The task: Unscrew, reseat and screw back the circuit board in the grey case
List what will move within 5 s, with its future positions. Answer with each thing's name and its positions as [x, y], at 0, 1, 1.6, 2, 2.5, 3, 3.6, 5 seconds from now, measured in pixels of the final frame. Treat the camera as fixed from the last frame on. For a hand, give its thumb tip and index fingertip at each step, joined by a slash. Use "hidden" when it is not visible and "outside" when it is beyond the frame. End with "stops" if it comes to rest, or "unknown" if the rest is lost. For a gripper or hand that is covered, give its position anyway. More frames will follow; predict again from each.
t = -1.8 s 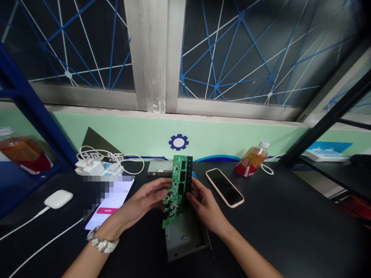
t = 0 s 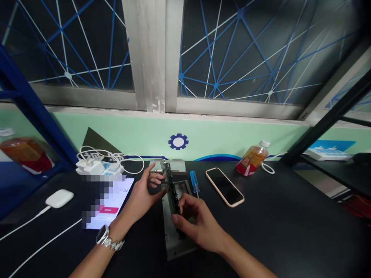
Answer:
green circuit board: [173, 197] [172, 176] [173, 188] [170, 192] [168, 187] [166, 186] [166, 185] [166, 190]
left hand: [165, 188]/[157, 165] [156, 179]/[158, 182] [166, 187]/[171, 177] [171, 191]/[176, 183] [172, 186]/[170, 173] [171, 184]/[163, 169] [173, 185]/[163, 166] [171, 189]/[171, 175]
right hand: [170, 223]/[182, 217] [189, 188]/[184, 184] [184, 208]/[188, 169] [178, 236]/[180, 178] [179, 221]/[174, 191] [177, 224]/[173, 224] [178, 222]/[175, 224] [175, 234]/[171, 233]

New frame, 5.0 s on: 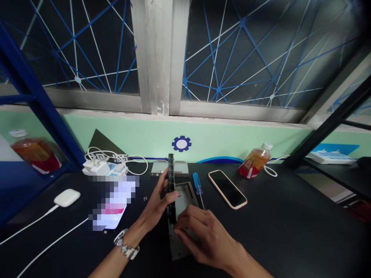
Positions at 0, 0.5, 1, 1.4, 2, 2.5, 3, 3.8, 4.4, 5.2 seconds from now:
green circuit board: [172, 190] [173, 197] [175, 194] [173, 207] [172, 196] [175, 201] [179, 205] [178, 193] [180, 194] [183, 203]
left hand: [177, 190]/[176, 175] [169, 194]/[178, 187] [163, 179]/[171, 182] [167, 183]/[173, 197] [159, 175]/[167, 181] [168, 180]/[175, 181] [178, 188]/[186, 184] [163, 180]/[170, 174] [175, 223]/[189, 207] [173, 204]/[169, 167]
right hand: [181, 233]/[178, 231] [191, 197]/[191, 191] [184, 206]/[183, 195] [171, 268]/[173, 199] [184, 214]/[184, 186] [183, 207]/[181, 183] [175, 234]/[179, 184] [192, 200]/[183, 189] [192, 198]/[186, 182] [197, 196]/[197, 206]

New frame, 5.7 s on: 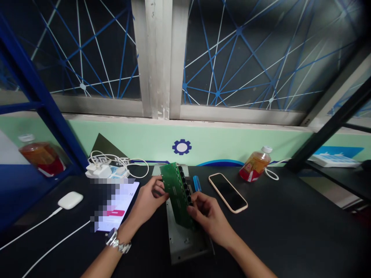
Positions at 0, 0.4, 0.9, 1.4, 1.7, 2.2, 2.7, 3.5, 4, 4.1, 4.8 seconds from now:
green circuit board: [179, 195] [179, 191] [177, 183] [177, 204] [180, 207] [178, 205] [176, 198] [181, 204] [179, 201] [180, 201] [180, 194]
left hand: [169, 193]/[165, 180] [166, 189]/[164, 191] [156, 181]/[161, 185] [163, 191]/[163, 197] [172, 200]/[176, 189] [178, 204]/[184, 191] [159, 194]/[167, 183] [185, 230]/[190, 198] [175, 212]/[167, 169] [174, 212]/[166, 169] [166, 195]/[156, 164]
right hand: [187, 208]/[192, 210] [194, 193]/[194, 202] [192, 193]/[188, 192] [196, 193]/[192, 184] [189, 219]/[186, 187] [182, 246]/[184, 192] [188, 201]/[185, 193] [193, 199]/[188, 184] [197, 195]/[189, 185] [197, 195]/[188, 188] [190, 201]/[194, 206]

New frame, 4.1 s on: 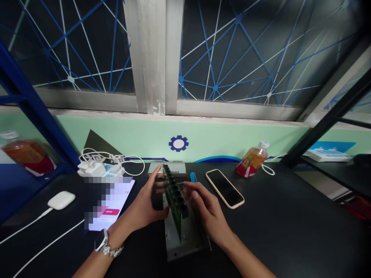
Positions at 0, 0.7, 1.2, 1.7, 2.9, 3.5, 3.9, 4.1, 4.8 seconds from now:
green circuit board: [176, 199] [176, 192] [176, 191] [175, 182] [180, 201] [177, 202] [176, 192] [174, 201] [181, 204]
left hand: [170, 210]/[161, 166] [162, 193]/[151, 161] [163, 190]/[161, 192] [161, 187]/[162, 191] [175, 197]/[178, 185] [176, 195]/[177, 182] [158, 182]/[163, 171] [162, 187]/[165, 171] [177, 194]/[178, 183]
right hand: [193, 193]/[184, 185] [186, 199]/[191, 204] [189, 195]/[198, 205] [190, 193]/[186, 191] [183, 201]/[183, 178] [185, 204]/[178, 182] [190, 195]/[184, 180] [184, 201]/[177, 184] [178, 218]/[172, 188]

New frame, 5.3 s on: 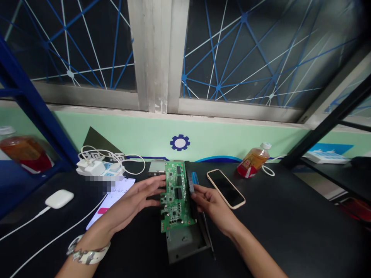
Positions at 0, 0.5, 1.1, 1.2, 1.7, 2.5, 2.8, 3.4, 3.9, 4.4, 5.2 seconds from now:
green circuit board: [177, 196] [186, 204] [192, 201] [193, 212] [189, 210] [180, 188] [177, 183] [184, 202] [182, 199] [183, 200] [179, 198]
left hand: [158, 183]/[168, 177] [184, 198]/[179, 180] [187, 233]/[188, 190] [187, 235]/[184, 185] [173, 207]/[164, 165] [162, 184]/[162, 186] [160, 186]/[162, 187] [172, 195]/[176, 184] [180, 208]/[185, 191] [175, 203]/[182, 197] [164, 188]/[173, 179]
right hand: [191, 195]/[183, 189] [183, 199]/[177, 190] [192, 195]/[187, 180] [192, 196]/[187, 179] [187, 217]/[194, 218] [194, 192]/[191, 198] [195, 190]/[187, 189] [191, 217]/[192, 175] [200, 237]/[193, 180] [202, 222]/[199, 175] [187, 199]/[186, 191]

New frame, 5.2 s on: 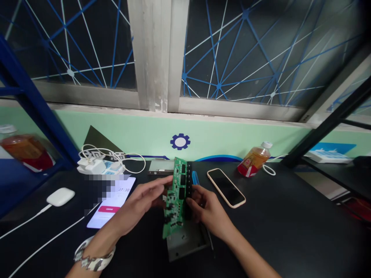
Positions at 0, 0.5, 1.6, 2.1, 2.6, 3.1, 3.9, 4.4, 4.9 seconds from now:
green circuit board: [177, 196] [180, 205] [176, 224] [180, 223] [174, 222] stops
grey metal case tray: [187, 230] [187, 230] [187, 230] [187, 230] [185, 225] [178, 225] [176, 222] stops
blue-handled screwdriver: [195, 179] [195, 179] [195, 179] [195, 179] [195, 179] [195, 179] [195, 179] [195, 179] [198, 193]
small silver screw: [143, 197] [143, 197] [143, 197] [143, 197] [143, 197] [143, 198] [154, 195] [162, 194] [169, 193]
left hand: [164, 187]/[172, 177] [171, 189]/[178, 179] [169, 197]/[168, 189] [165, 194]/[167, 188] [142, 193]/[143, 194] [141, 196]/[143, 199] [153, 194]/[155, 197] [162, 192]/[162, 197] [169, 188]/[168, 196]
right hand: [187, 198]/[185, 189] [182, 207]/[182, 203] [190, 210]/[194, 213] [195, 212]/[194, 215] [195, 211]/[194, 196] [190, 215]/[189, 199] [193, 224]/[188, 200] [191, 211]/[192, 197] [198, 197]/[202, 203]

